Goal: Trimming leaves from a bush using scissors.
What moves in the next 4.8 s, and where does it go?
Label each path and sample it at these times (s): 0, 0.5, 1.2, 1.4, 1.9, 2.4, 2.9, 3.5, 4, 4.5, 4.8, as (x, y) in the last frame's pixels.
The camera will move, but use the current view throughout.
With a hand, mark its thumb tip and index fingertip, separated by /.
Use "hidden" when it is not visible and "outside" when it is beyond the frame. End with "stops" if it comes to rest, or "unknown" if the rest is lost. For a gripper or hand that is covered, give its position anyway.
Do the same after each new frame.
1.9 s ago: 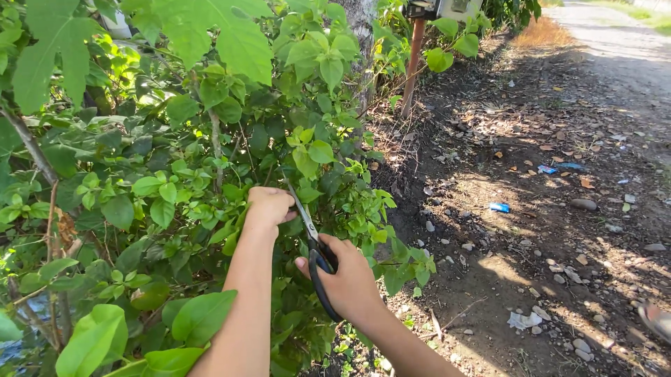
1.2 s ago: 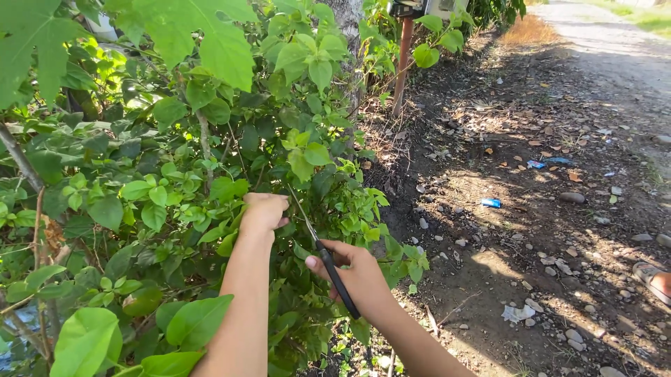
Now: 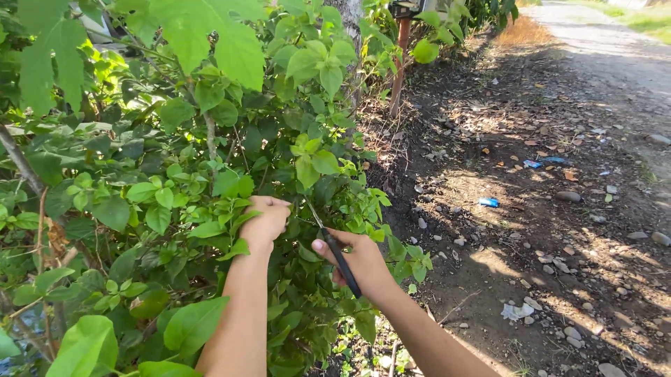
black-handled scissors: (326, 237) (334, 235) (320, 229) (317, 227) (315, 221) (321, 229) (329, 225) (322, 211) (326, 220) (318, 235) (318, 236)
left hand: (286, 209)/(290, 207) (287, 211)/(291, 209) (297, 217)/(296, 215) (299, 218)/(298, 218) (298, 219)/(296, 217) (295, 219)/(296, 218) (303, 220)/(303, 217) (303, 224)/(305, 221) (303, 223)/(301, 219) (301, 219)/(302, 217) (303, 217)/(303, 217)
right hand: (315, 244)/(322, 235) (339, 225)/(322, 241) (318, 210)/(308, 233) (320, 202)/(307, 227) (314, 199)/(304, 220) (319, 220)/(310, 230) (327, 203)/(318, 224) (308, 196)/(314, 222) (314, 211)/(321, 236) (312, 246)/(337, 253) (314, 251)/(336, 270)

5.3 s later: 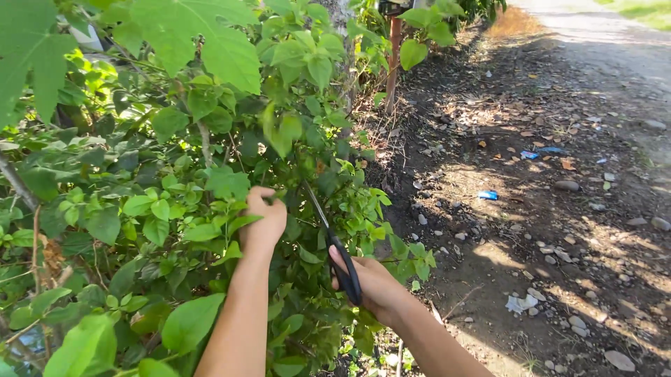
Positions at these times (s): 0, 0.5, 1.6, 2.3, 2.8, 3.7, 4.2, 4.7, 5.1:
black-handled scissors: (332, 238) (330, 230) (288, 219) (304, 215) (310, 219) (297, 211) (293, 202) (306, 213) (308, 206)
left hand: (278, 202)/(272, 195) (290, 141)/(281, 135) (240, 174)/(265, 181) (269, 184)/(285, 198) (268, 185)/(293, 195) (239, 173)/(265, 179) (244, 174)/(271, 183) (252, 182)/(276, 191) (260, 183)/(283, 196)
right hand: (332, 246)/(337, 273) (346, 233)/(321, 287) (313, 203)/(277, 256) (335, 193)/(289, 222) (337, 196)/(294, 222) (290, 201)/(302, 241) (281, 194)/(304, 227) (306, 205)/(308, 255) (298, 223)/(346, 221)

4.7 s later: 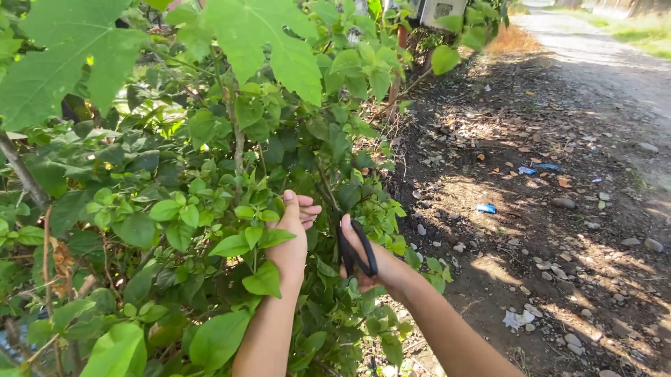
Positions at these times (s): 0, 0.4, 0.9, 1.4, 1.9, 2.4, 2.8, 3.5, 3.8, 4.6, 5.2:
black-handled scissors: (344, 226) (346, 219) (353, 212) (343, 210) (346, 208) (342, 207) (345, 221) (329, 212) (337, 221) (327, 213) (330, 209)
left hand: (288, 191)/(310, 201) (295, 193)/(316, 207) (297, 197)/(315, 211) (297, 198)/(313, 212) (295, 199)/(311, 211) (295, 198)/(315, 213) (292, 200)/(314, 213) (288, 205)/(311, 218) (293, 207)/(315, 219) (298, 208)/(317, 221) (297, 203)/(316, 215)
right hand: (347, 219)/(342, 269) (339, 236)/(381, 237) (345, 239)/(392, 217) (339, 234)/(385, 216) (335, 223)/(379, 222) (330, 210)/(365, 232) (334, 214)/(365, 257) (321, 212)/(341, 240) (331, 209)/(348, 255) (322, 209)/(339, 239) (318, 189)/(332, 232)

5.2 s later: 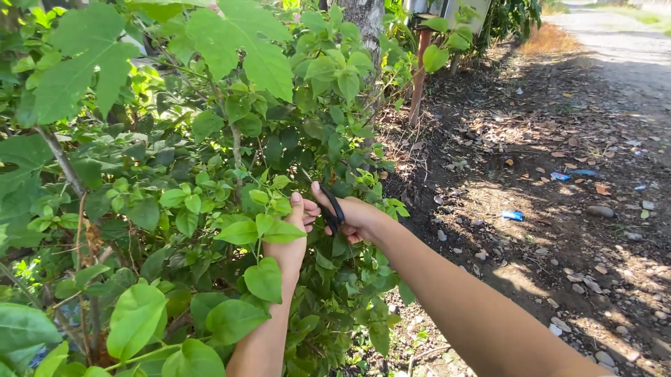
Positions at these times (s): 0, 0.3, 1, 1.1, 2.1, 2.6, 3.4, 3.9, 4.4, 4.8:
black-handled scissors: (325, 202) (330, 199) (372, 242) (375, 255) (374, 253) (359, 266) (383, 265) (367, 257) (349, 262) (328, 260)
left hand: (296, 197)/(314, 209) (293, 193)/(310, 207) (280, 193)/(291, 192) (277, 194)/(286, 191) (295, 220)/(266, 211) (309, 221)/(293, 203) (291, 238)/(285, 231) (292, 237)/(275, 235) (263, 241)/(254, 232) (272, 244)/(267, 238)
right hand: (314, 183)/(327, 225) (326, 189)/(340, 225) (392, 251)/(378, 291) (402, 264)/(390, 306) (380, 265)/(386, 296) (362, 269)/(364, 306) (394, 272)/(402, 303) (382, 271)/(391, 287) (366, 266)/(380, 293) (338, 262)/(356, 289)

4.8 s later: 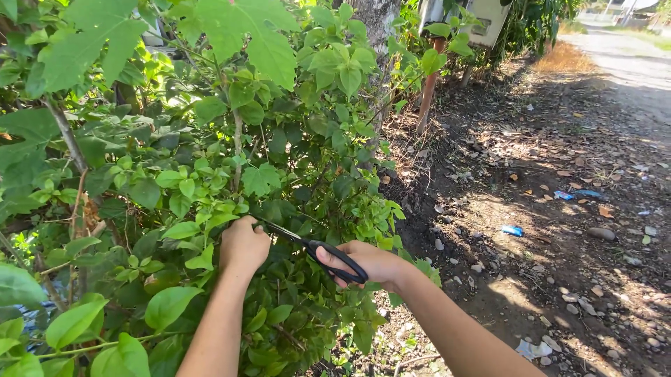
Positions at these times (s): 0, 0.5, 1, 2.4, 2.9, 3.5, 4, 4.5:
black-handled scissors: (310, 246) (339, 256) (333, 242) (380, 225) (398, 207) (401, 211) (381, 214) (381, 217)
left hand: (259, 228)/(255, 222) (267, 228)/(253, 208) (277, 218)/(266, 192) (321, 155)/(322, 145) (351, 45)/(351, 37) (344, 138)/(333, 118) (346, 155)/(347, 141) (340, 149)/(337, 139)
right hand: (319, 248)/(336, 278) (351, 271)/(356, 294) (333, 268)/(361, 266) (383, 251)/(396, 262) (398, 211)/(393, 219) (394, 230)/(387, 212) (366, 238)/(375, 213) (369, 243)/(375, 218)

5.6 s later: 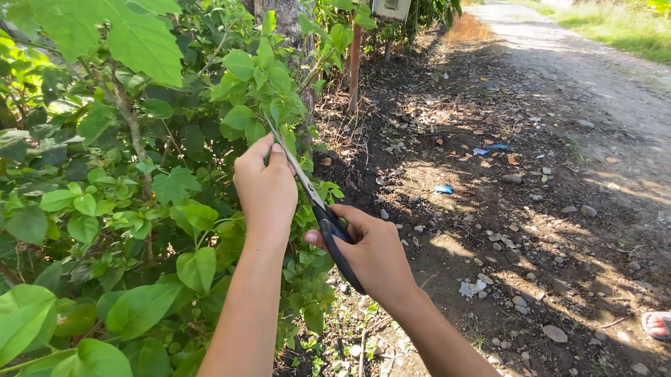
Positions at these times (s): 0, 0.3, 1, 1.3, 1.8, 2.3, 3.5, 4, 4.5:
black-handled scissors: (320, 210) (329, 211) (324, 215) (313, 224) (305, 224) (297, 216) (278, 215) (274, 219) (258, 234)
left hand: (277, 145)/(285, 134) (282, 141)/(279, 132) (263, 160)/(269, 154) (257, 164)/(264, 165) (246, 159)/(252, 177) (239, 166)/(231, 164) (237, 160)/(229, 150) (227, 156)/(213, 141) (211, 152)/(204, 139)
right hand: (309, 237)/(325, 216) (319, 237)/(331, 214) (313, 253)/(332, 217) (307, 255)/(322, 225) (304, 240)/(300, 225) (310, 218)/(281, 224) (271, 224)/(258, 222) (276, 226)/(258, 225) (272, 247)/(238, 241)

